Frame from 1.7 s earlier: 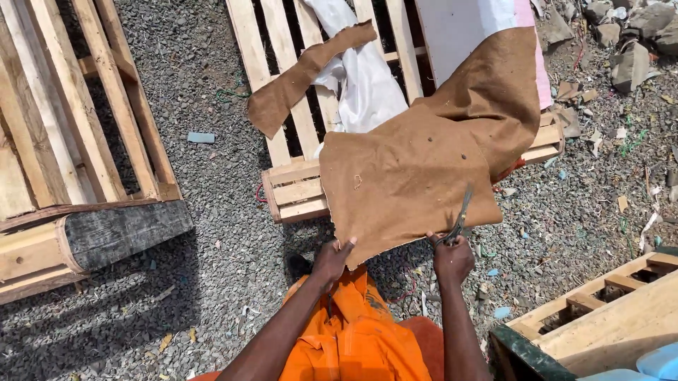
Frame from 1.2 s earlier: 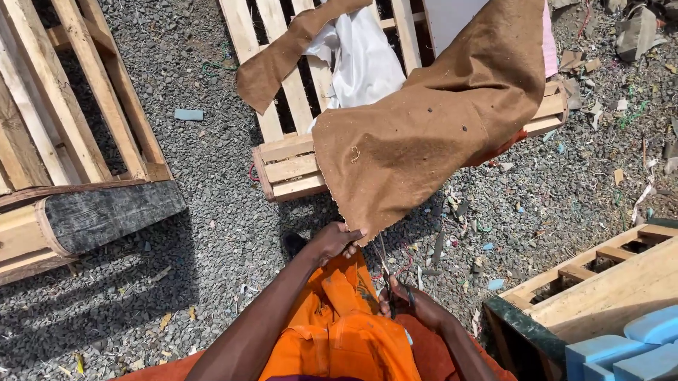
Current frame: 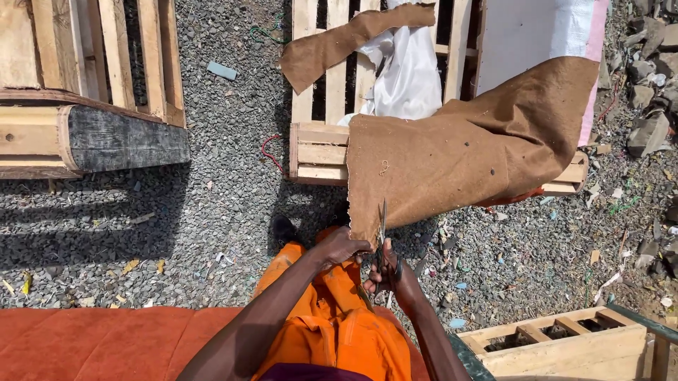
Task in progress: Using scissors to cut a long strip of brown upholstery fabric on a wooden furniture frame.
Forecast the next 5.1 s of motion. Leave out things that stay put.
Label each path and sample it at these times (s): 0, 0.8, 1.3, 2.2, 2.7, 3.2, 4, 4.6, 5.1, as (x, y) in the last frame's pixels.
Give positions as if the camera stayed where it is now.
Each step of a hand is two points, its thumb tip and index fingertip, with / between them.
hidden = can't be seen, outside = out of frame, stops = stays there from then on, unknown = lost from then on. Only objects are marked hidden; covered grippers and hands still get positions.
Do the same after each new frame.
metal scissors with black handles: (381, 239) (381, 234) (378, 217) (376, 186) (370, 182) (377, 188) (370, 181) (395, 126) (443, 62)
brown upholstery fabric panel: (405, 169) (401, 166) (403, 171) (397, 179) (392, 162) (395, 157) (393, 161) (412, 167) (423, 150)
left hand: (369, 242)/(360, 241) (365, 233)/(354, 239) (363, 249)/(358, 255) (344, 284)/(337, 281) (340, 219)/(322, 182) (364, 178)/(356, 172) (355, 200)/(349, 221) (362, 250)/(360, 246) (348, 247)/(360, 234)
right hand: (385, 238)/(372, 272) (397, 252)/(379, 245) (387, 217)/(376, 245) (385, 184)/(369, 213) (371, 195)/(366, 222) (377, 191)/(371, 219) (384, 178)/(364, 206) (418, 110)/(396, 145) (468, 39)/(439, 65)

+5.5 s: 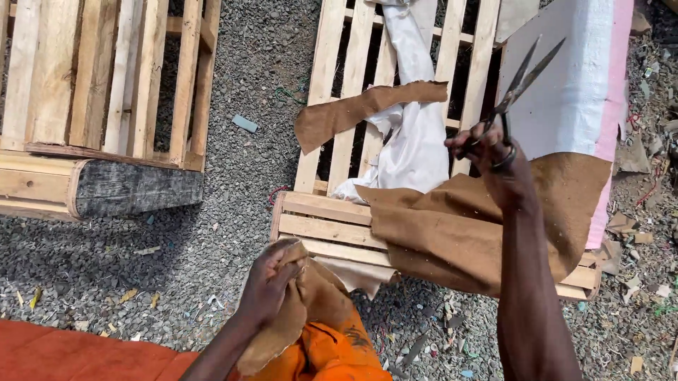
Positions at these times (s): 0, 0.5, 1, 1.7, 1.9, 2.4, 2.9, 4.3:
metal scissors with black handles: (506, 103) (447, 253) (449, 185) (443, 245) (374, 278) (400, 271) (386, 263) (475, 254)
brown upholstery fabric panel: (429, 233) (402, 257) (405, 200) (393, 167) (352, 221) (329, 236) (341, 231) (373, 260)
brown fabric strip with pale backing: (297, 302) (346, 98) (406, 79) stops
left hand: (296, 268)/(303, 256) (406, 12)/(380, 23) (408, 179)/(405, 175) (327, 224)/(317, 220) (320, 254)/(320, 253) (295, 226)/(288, 202) (309, 215)/(308, 209) (317, 315)/(296, 303)
right hand: (486, 139)/(471, 140) (405, 281)/(413, 262) (412, 217)/(427, 211) (407, 244)/(417, 251) (356, 283)/(341, 279) (374, 310)/(387, 298) (345, 273)/(367, 270) (459, 280)/(473, 287)

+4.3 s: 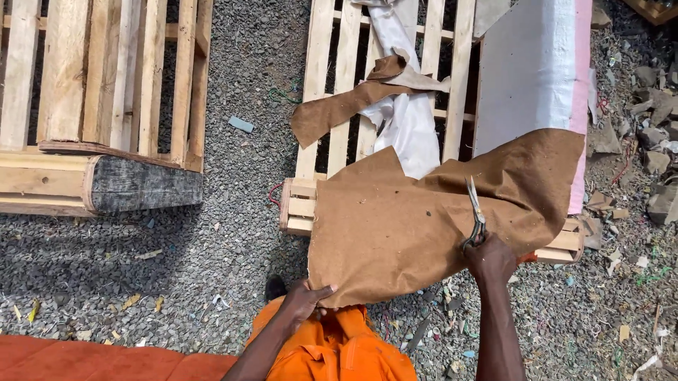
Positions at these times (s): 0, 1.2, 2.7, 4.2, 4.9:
metal scissors with black handles: (478, 218) (343, 322) (331, 286) (332, 253) (339, 251)
brown upholstery fabric panel: (383, 233) (369, 235) (359, 235) (373, 215) (373, 219)
left hand: (336, 283)/(314, 279) (342, 298)/(334, 300) (322, 311)/(311, 330) (342, 248)/(316, 216) (339, 258)/(341, 252)
right hand: (465, 244)/(477, 249) (334, 339)/(336, 361) (343, 276)/(327, 312) (337, 256)/(332, 278) (350, 240)/(338, 275)

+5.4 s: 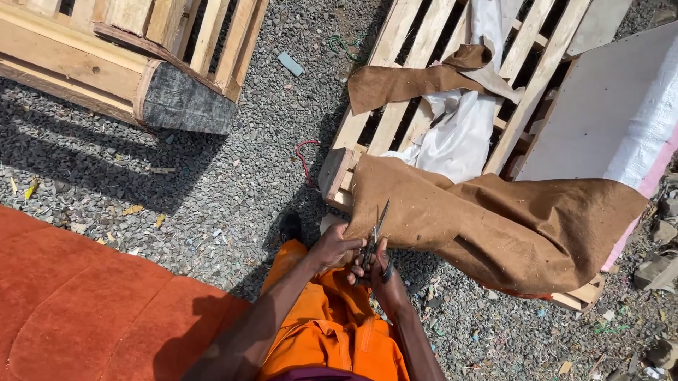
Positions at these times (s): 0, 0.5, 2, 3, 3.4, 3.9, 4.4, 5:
metal scissors with black handles: (373, 239) (379, 234) (393, 212) (394, 189) (389, 174) (386, 143) (392, 116) (393, 125)
brown upholstery fabric panel: (407, 208) (410, 211) (418, 208) (419, 189) (423, 177) (413, 173) (426, 159) (423, 167)
long brown fabric strip with pale backing: hidden hidden hidden hidden (348, 197) (351, 156) (342, 135) (339, 149)
left hand: (366, 243)/(366, 235) (349, 255)/(352, 250) (390, 197)/(371, 191) (378, 197)/(357, 180) (374, 148)/(364, 150) (375, 112)/(371, 119) (386, 59)/(385, 65) (400, 89)/(377, 89)
right hand: (387, 240)/(356, 266) (394, 228)/(365, 255) (394, 221)/(380, 244) (409, 176)/(381, 195) (388, 177)/(389, 200) (399, 142)/(368, 176) (404, 119)/(370, 146) (408, 121)/(372, 144)

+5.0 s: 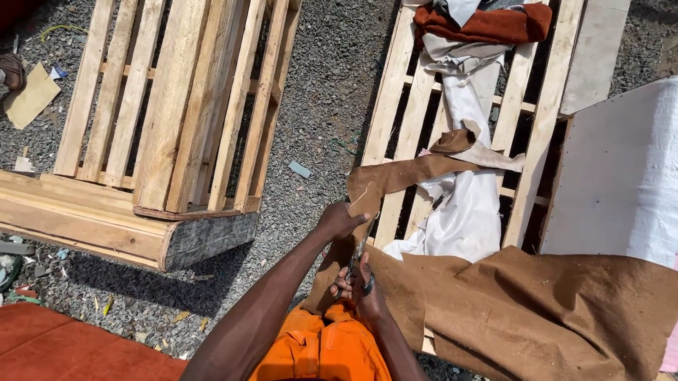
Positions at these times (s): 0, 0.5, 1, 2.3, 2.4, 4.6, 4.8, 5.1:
metal scissors with black handles: (356, 258) (359, 234) (495, 81) (435, 331) (443, 330) outside outside outside
brown upholstery fabric panel: (397, 288) (397, 282) (387, 273) (395, 298) (393, 299) (393, 290) (393, 290) (386, 279)
long brown fabric strip with pale backing: (339, 254) (337, 245) (313, 198) (418, 157) stops
left hand: (369, 211)/(352, 211) (357, 202)/(350, 190) (323, 146)/(327, 138) (331, 341)/(327, 340) (350, 342)/(337, 346) (357, 322)/(361, 324) (353, 301)/(348, 292) (350, 298)/(349, 289)
right hand: (368, 255)/(340, 278) (372, 242)/(346, 263) (512, 90)/(466, 103) (414, 340)/(422, 345) (419, 342)/(429, 346) outside outside unknown

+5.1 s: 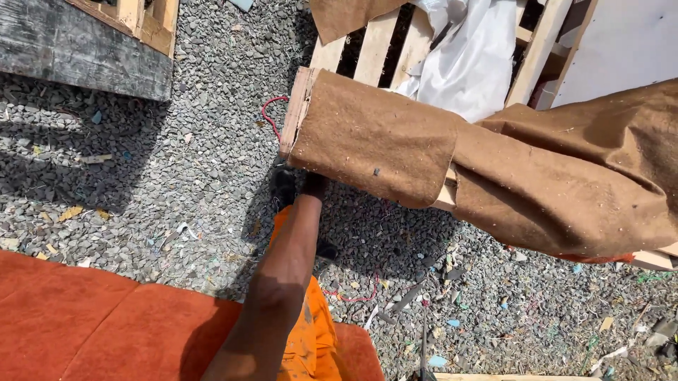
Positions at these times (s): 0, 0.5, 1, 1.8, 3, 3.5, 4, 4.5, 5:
metal scissors with black handles: (427, 357) (417, 345) outside outside outside (304, 374) (311, 371) (314, 347) (333, 312)
brown upholstery fabric panel: (373, 138) (361, 182) (365, 200) (361, 226) (363, 223) (358, 220) (364, 212) (357, 205) (359, 208)
left hand: (321, 164)/(319, 156) (305, 229)/(304, 217) (327, 328)/(323, 314) (333, 342)/(332, 341) (302, 343)/(312, 339) (289, 335)/(300, 353) (300, 333)/(311, 338) (287, 344)/(295, 352) (284, 350)/(271, 378)

